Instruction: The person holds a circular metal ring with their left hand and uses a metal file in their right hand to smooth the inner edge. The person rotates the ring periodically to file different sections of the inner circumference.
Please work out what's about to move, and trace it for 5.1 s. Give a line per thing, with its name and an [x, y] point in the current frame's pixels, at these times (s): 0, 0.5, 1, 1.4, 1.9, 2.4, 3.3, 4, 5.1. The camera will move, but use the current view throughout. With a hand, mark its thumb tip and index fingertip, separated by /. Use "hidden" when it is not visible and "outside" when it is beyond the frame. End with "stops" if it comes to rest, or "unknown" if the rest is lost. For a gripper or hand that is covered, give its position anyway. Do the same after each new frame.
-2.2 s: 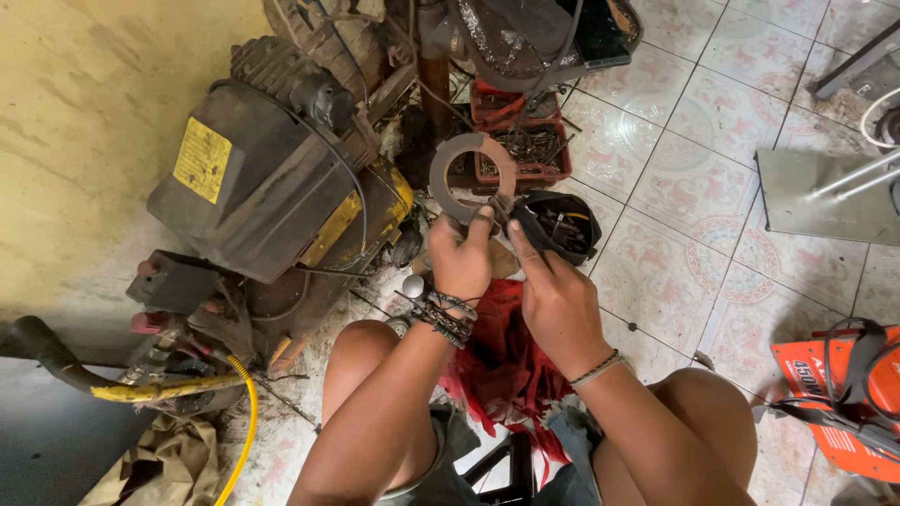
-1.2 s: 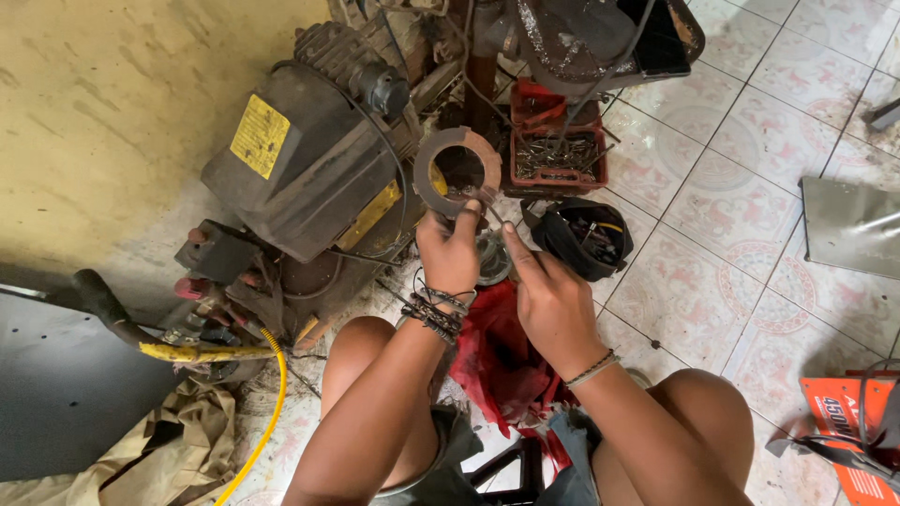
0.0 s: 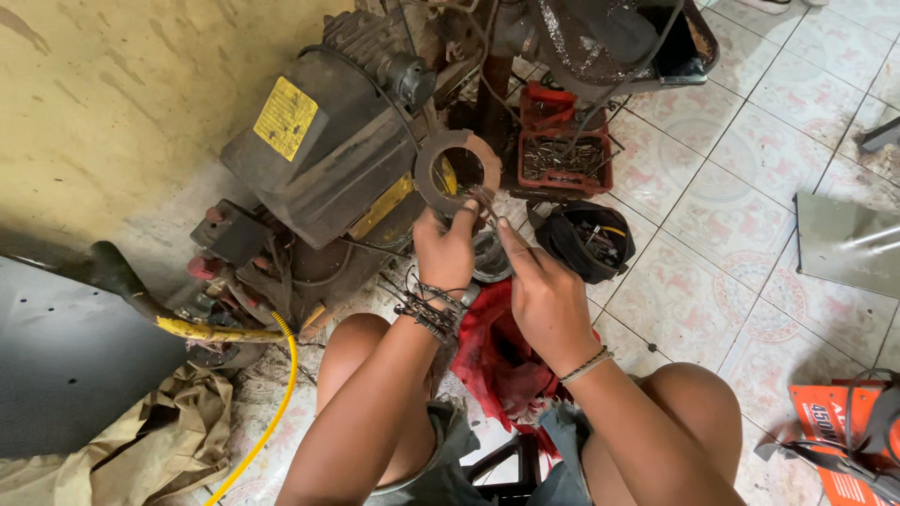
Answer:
flat metal ring: [457, 173] [447, 169] [454, 172] [459, 174] [457, 176] [468, 178] [462, 173] [446, 157] [486, 159]
thin metal file: [492, 212] [481, 210] [488, 209] [494, 210] [492, 210] [496, 208] [495, 210] [506, 202] [519, 204]
left hand: [463, 202]/[474, 209] [456, 201]/[467, 207] [463, 202]/[472, 211] [472, 204]/[478, 215] [464, 202]/[476, 212] [469, 206]/[479, 215] [467, 204]/[475, 211] [458, 188]/[468, 196] [497, 194]/[505, 198]
right hand: [524, 260]/[498, 219] [510, 255]/[485, 214] [512, 250]/[489, 211] [519, 251]/[496, 212] [517, 254]/[493, 213] [521, 255]/[498, 213] [522, 254]/[498, 214] [536, 255]/[514, 212] [547, 250]/[528, 210]

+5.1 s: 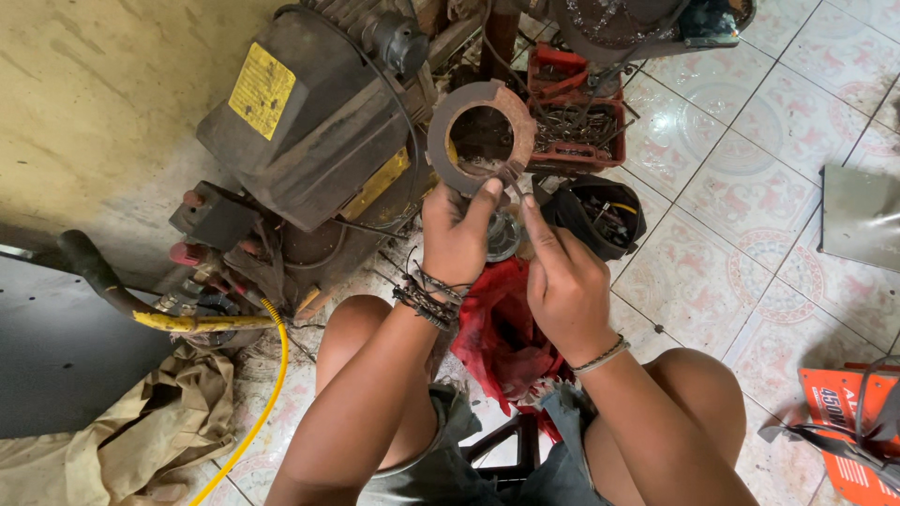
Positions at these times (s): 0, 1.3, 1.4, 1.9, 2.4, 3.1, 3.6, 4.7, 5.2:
flat metal ring: [481, 138] [453, 127] [460, 130] [486, 143] [476, 142] [469, 141] [460, 132] [463, 138] [473, 131]
left hand: [493, 177]/[502, 182] [469, 167]/[480, 173] [477, 171]/[487, 175] [498, 181]/[504, 187] [484, 181]/[495, 179] [483, 178]/[494, 180] [473, 173]/[482, 179] [476, 178]/[484, 177] [484, 173]/[492, 180]
right hand: [548, 241]/[527, 197] [547, 247]/[524, 201] [547, 240]/[522, 192] [544, 235]/[522, 190] [537, 238]/[515, 193] [542, 244]/[515, 199] [545, 238]/[519, 192] [535, 244]/[507, 200] [550, 243]/[526, 195]

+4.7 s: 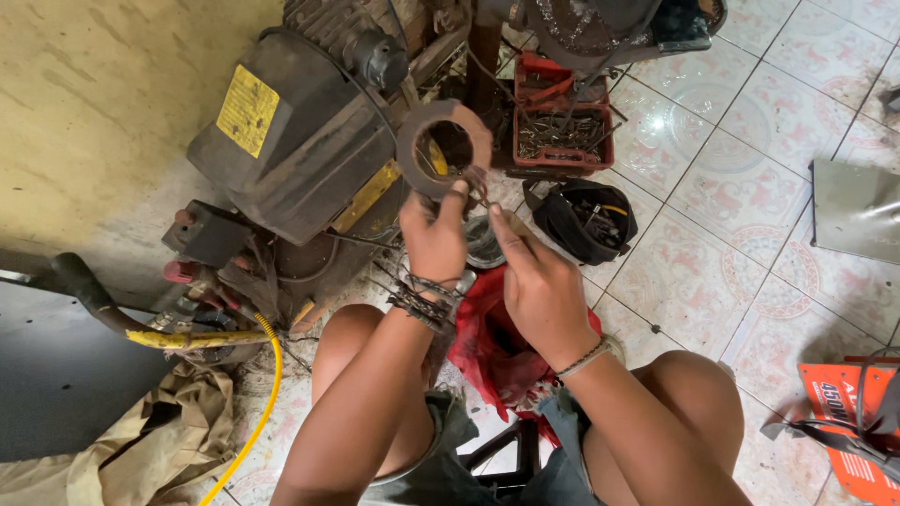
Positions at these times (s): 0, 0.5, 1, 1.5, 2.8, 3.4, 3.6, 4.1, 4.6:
flat metal ring: [444, 149] [453, 142] [485, 156] [437, 141] [474, 155] [490, 161] [467, 157] [427, 138] [458, 142]
thin metal file: [485, 198] [498, 196] [508, 183] [487, 206] [505, 190] [507, 181] [498, 193] [491, 202] [501, 197]
left hand: [459, 187]/[467, 185] [466, 181]/[474, 189] [490, 194]/[499, 194] [451, 178]/[463, 181] [481, 189]/[490, 189] [492, 189]/[505, 205] [473, 188]/[485, 191] [444, 173]/[454, 178] [465, 178]/[478, 178]
right hand: [517, 250]/[487, 207] [530, 248]/[504, 202] [534, 238]/[513, 195] [521, 256]/[487, 212] [534, 244]/[513, 201] [534, 235]/[512, 189] [525, 244]/[503, 202] [522, 252]/[495, 212] [537, 247]/[510, 203]

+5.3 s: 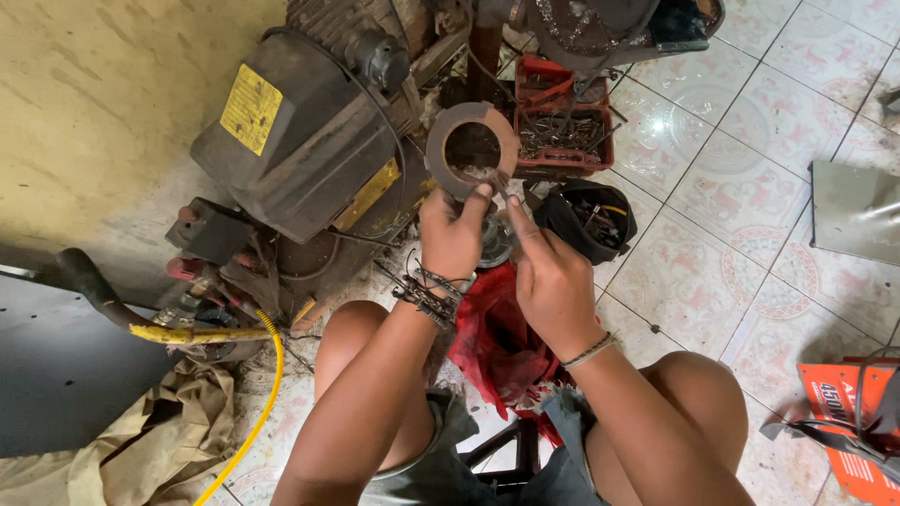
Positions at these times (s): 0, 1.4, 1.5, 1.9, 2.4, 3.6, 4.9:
flat metal ring: [471, 150] [458, 149] [444, 138] [469, 141] [498, 157] [474, 146] [488, 158]
thin metal file: [505, 193] [496, 194] [486, 210] [514, 191] [522, 182] [516, 190] [511, 186]
left hand: [480, 188]/[486, 188] [467, 184]/[479, 187] [456, 175]/[468, 184] [477, 183]/[484, 185] [505, 197]/[517, 195] [486, 185]/[496, 193] [496, 197]/[502, 193]
right hand: [533, 239]/[509, 194] [529, 249]/[504, 204] [521, 260]/[488, 217] [543, 243]/[522, 195] [546, 235]/[525, 187] [544, 235]/[519, 185] [538, 239]/[516, 196]

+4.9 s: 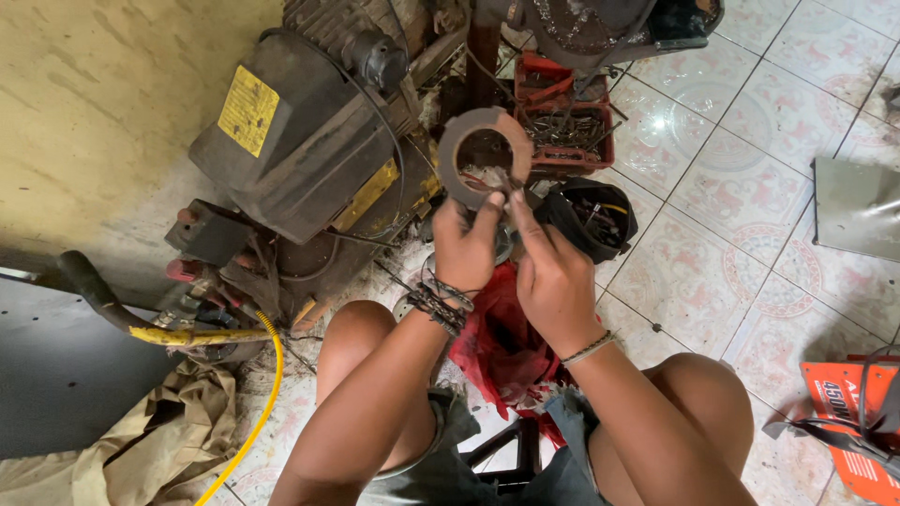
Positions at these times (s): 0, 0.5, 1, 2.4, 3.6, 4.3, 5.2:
flat metal ring: [485, 157] [491, 159] [481, 157] [455, 138] [446, 136] [459, 146] [485, 157]
left hand: [494, 196]/[500, 192] [499, 197]/[506, 196] [489, 192]/[500, 186] [470, 179]/[479, 182] [458, 174]/[473, 182] [472, 181]/[484, 189] [492, 194]/[499, 179]

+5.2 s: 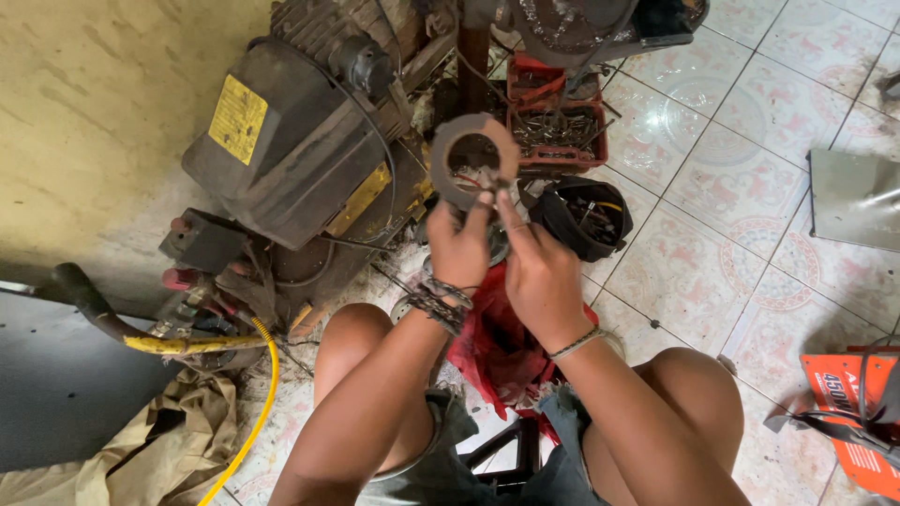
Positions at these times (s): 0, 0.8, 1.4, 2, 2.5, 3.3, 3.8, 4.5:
flat metal ring: [474, 162] [456, 154] [454, 155] [454, 154] [475, 165] [426, 143] [469, 149] [481, 158]
thin metal file: [495, 186] [497, 201] [492, 203] [494, 200] [498, 195] [494, 204] [512, 193] [508, 191]
left hand: [482, 198]/[489, 184] [465, 186]/[478, 197] [465, 188]/[475, 191] [463, 187]/[477, 192] [477, 198]/[490, 199] [443, 176]/[458, 182] [478, 186]/[488, 190] [483, 195]/[497, 183]
right hand: [523, 240]/[504, 199] [532, 253]/[504, 206] [530, 257]/[501, 212] [531, 255]/[503, 210] [529, 248]/[503, 202] [533, 257]/[504, 215] [539, 239]/[517, 192] [538, 241]/[511, 194]

